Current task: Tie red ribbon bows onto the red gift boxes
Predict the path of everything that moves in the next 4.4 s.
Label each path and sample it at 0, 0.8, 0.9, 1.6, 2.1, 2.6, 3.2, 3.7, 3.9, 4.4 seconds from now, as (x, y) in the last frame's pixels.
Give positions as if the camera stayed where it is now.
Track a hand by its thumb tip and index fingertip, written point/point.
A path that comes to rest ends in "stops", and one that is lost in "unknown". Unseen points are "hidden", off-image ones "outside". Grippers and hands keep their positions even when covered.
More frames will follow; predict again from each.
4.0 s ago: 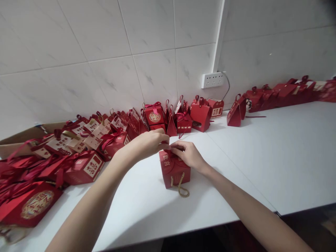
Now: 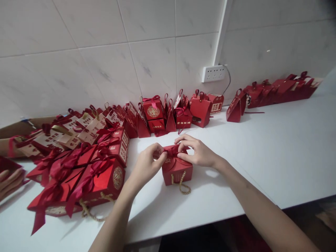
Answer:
small red gift box with gold rope handles: (176, 167) (176, 166) (175, 166) (174, 165) (177, 165) (174, 164) (176, 164) (178, 172) stops
red satin ribbon: (173, 151) (173, 153) (173, 152) (171, 153) (174, 152) (172, 151) (174, 152) (175, 158) stops
left hand: (165, 153)/(163, 157) (165, 157)/(160, 161) (167, 156)/(161, 161) (168, 155)/(160, 160) (169, 155)/(168, 150) (171, 155)/(170, 144) (169, 158)/(172, 137) (169, 165)/(180, 151) (170, 165)/(180, 149) (172, 165)/(177, 150)
right hand: (179, 155)/(181, 156) (183, 152)/(188, 155) (181, 147)/(187, 153) (181, 152)/(189, 155) (185, 139)/(186, 138) (180, 139)/(182, 137) (177, 141)/(179, 139) (180, 140)/(182, 141) (181, 146)/(189, 153) (182, 163)/(190, 163)

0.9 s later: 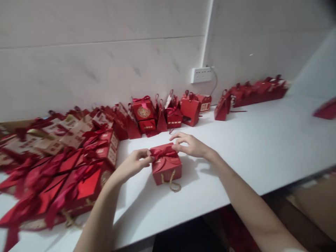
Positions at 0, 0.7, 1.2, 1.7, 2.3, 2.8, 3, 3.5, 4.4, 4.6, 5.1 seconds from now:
small red gift box with gold rope handles: (166, 165) (165, 164) (167, 165) (165, 164) (167, 164) (169, 171) stops
red satin ribbon: (163, 152) (162, 152) (165, 152) (163, 151) (165, 152) (166, 158) stops
left hand: (157, 157)/(151, 162) (159, 155)/(151, 160) (159, 155)/(158, 150) (162, 155)/(161, 144) (160, 158)/(162, 137) (159, 165)/(170, 150) (161, 165)/(170, 149) (163, 164)/(168, 150) (164, 164)/(164, 145) (159, 163)/(150, 144) (156, 162)/(150, 172)
right hand: (171, 147)/(177, 152) (171, 151)/(179, 154) (175, 139)/(176, 138) (170, 139)/(172, 137) (168, 140)/(170, 139) (170, 140)/(172, 140) (171, 146)/(179, 152) (172, 162)/(180, 162) (173, 158)/(174, 154) stops

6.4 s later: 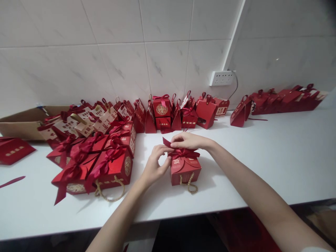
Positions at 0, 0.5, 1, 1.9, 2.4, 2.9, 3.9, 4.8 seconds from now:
small red gift box with gold rope handles: (185, 167) (185, 168) (185, 167) (184, 167) (185, 167) (184, 166) (184, 183) (181, 186)
red satin ribbon: (181, 152) (182, 151) (186, 154) (182, 151) (183, 152) (182, 151) (181, 166) (180, 167)
left hand: (170, 156)/(174, 153) (169, 158)/(181, 153) (176, 155)/(184, 155) (180, 152)/(183, 147) (178, 149)/(180, 148) (177, 149)/(179, 147) (167, 165)/(164, 175) (158, 163)/(161, 163)
right hand: (171, 148)/(172, 150) (171, 144)/(176, 146) (192, 142)/(195, 152) (183, 137)/(187, 138) (187, 154)/(196, 160) (191, 149)/(197, 154) (195, 166)/(202, 170) (204, 171)/(198, 173)

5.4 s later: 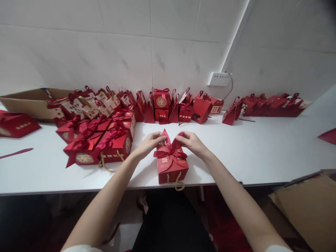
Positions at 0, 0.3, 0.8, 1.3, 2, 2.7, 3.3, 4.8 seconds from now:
small red gift box with gold rope handles: (172, 163) (173, 165) (173, 168) (175, 164) (174, 167) (175, 167) (176, 167) (178, 172)
red satin ribbon: (171, 151) (172, 154) (172, 158) (176, 156) (175, 159) (176, 162) (178, 162) (177, 166)
left hand: (169, 138)/(167, 140) (173, 137)/(169, 143) (172, 142)/(172, 147) (164, 158)/(160, 160) (161, 156)/(160, 163) (161, 157)/(160, 164) (166, 157)/(162, 160) (173, 152)/(169, 158)
right hand: (176, 137)/(178, 140) (170, 137)/(173, 140) (168, 142)/(171, 145) (180, 177)/(186, 169) (188, 163)/(193, 172) (192, 164)/(188, 166) (196, 157)/(197, 165) (185, 190)/(187, 169)

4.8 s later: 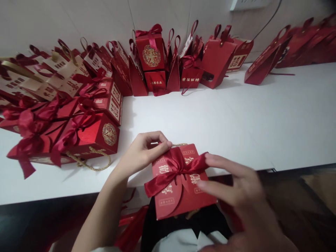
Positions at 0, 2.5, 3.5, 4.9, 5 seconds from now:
small red gift box with gold rope handles: (181, 182) (176, 161) (178, 159) (176, 158) (175, 158)
red satin ribbon: (180, 170) (177, 152) (181, 154) (180, 153) (178, 152)
left hand: (172, 144)/(167, 153) (163, 157)/(175, 154) (163, 161)/(181, 157) (173, 157)/(175, 145) (168, 156)/(167, 141)

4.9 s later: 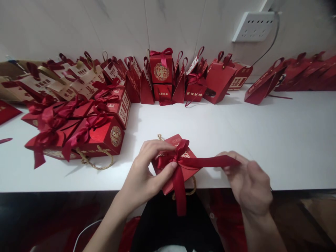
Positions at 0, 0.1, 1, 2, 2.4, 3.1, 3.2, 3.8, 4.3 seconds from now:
small red gift box with gold rope handles: (175, 164) (174, 164) (172, 164) (171, 155) (173, 156) (176, 156) (176, 156) (173, 157) (173, 159)
red satin ribbon: (179, 160) (178, 158) (171, 159) (174, 152) (173, 152) (179, 152) (179, 153) (172, 153) (170, 155)
left hand: (172, 162)/(175, 152) (168, 161)/(169, 147) (156, 154)/(153, 166) (155, 151)/(153, 159) (155, 145)/(153, 156) (172, 155)/(179, 151) (174, 156)/(179, 151) (165, 158)/(159, 138) (154, 147)/(154, 159)
right hand: (242, 160)/(223, 170) (234, 140)/(217, 151) (181, 140)/(193, 154) (158, 182)/(152, 174) (177, 191)/(162, 184) (181, 222)/(164, 213) (203, 226)/(181, 227) (182, 138)/(185, 144) (186, 142)/(187, 149)

